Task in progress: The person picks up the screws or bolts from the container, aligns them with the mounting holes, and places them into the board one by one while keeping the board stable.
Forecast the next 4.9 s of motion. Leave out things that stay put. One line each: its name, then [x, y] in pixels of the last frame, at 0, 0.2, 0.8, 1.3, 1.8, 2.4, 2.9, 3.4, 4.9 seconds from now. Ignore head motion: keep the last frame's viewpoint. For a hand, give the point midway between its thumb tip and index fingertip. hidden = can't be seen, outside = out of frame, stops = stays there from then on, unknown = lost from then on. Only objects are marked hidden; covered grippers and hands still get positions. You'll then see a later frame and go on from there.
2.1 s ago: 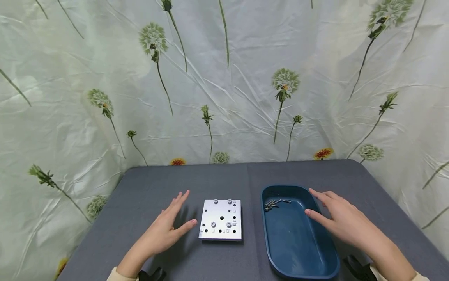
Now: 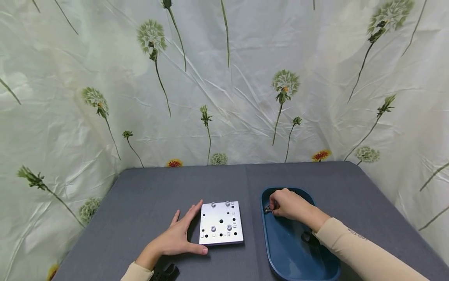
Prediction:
small silver screw: hidden hidden hidden hidden [273, 211] [273, 208] [272, 204] [266, 196] [228, 206]
right hand: [272, 214] [271, 214] [272, 214] [271, 215] [273, 215] [274, 212] [273, 205] [266, 199] [226, 205]

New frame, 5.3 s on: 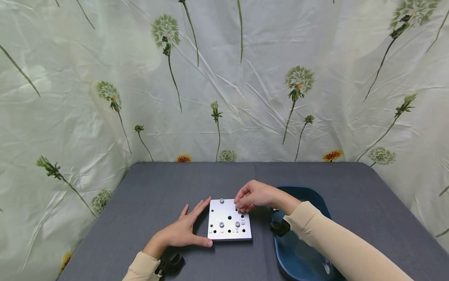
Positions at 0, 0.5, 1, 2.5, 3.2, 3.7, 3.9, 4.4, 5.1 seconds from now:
right hand: [234, 207] [234, 210] [234, 210] [234, 210] [238, 205] [245, 201] [249, 199] [259, 197] [277, 199]

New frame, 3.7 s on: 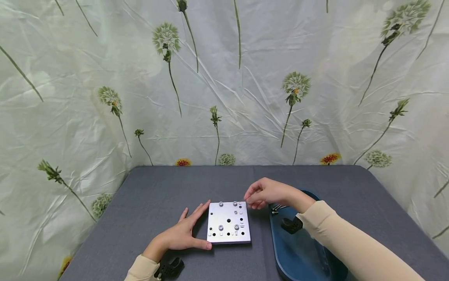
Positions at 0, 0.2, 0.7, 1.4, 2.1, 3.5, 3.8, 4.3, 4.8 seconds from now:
right hand: [244, 203] [247, 202] [257, 200] [276, 201] [286, 208] [286, 216] stops

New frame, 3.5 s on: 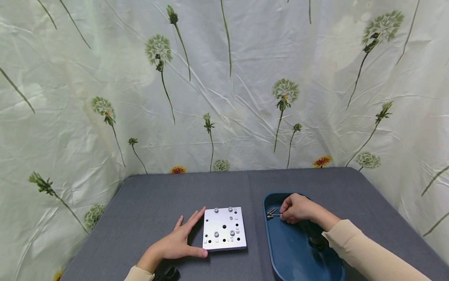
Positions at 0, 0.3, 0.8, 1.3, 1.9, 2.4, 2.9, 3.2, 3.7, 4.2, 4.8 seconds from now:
small silver screw: [277, 215] [277, 217] [277, 217] [276, 217] [278, 215] [276, 214] [275, 211] [274, 210] [272, 207] [267, 205] [259, 202]
right hand: [281, 219] [281, 221] [281, 222] [281, 221] [279, 217] [276, 216] [275, 213] [274, 211] [270, 209] [265, 207] [256, 204]

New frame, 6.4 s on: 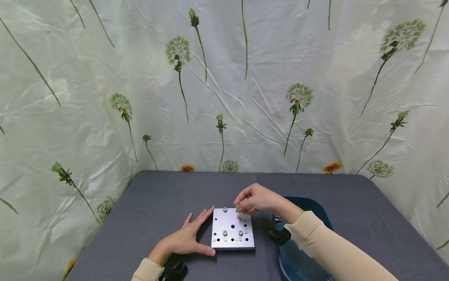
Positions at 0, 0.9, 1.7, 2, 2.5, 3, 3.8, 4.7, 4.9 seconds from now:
small silver screw: [237, 209] [222, 215] [215, 217] stops
right hand: [234, 208] [220, 215] [213, 221] [213, 220] [219, 216] [230, 210] [243, 209] [257, 205] [261, 204]

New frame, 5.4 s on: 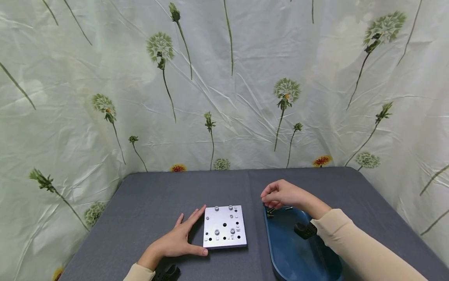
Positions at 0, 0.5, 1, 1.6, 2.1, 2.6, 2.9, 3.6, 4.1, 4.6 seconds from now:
small silver screw: [288, 208] [288, 208] [288, 208] [288, 208] [288, 208] [288, 210] [288, 208] [282, 211] [280, 214] [281, 214]
right hand: [260, 202] [268, 203] [277, 208] [289, 210] [290, 211] [289, 211] [290, 211] [285, 215] stops

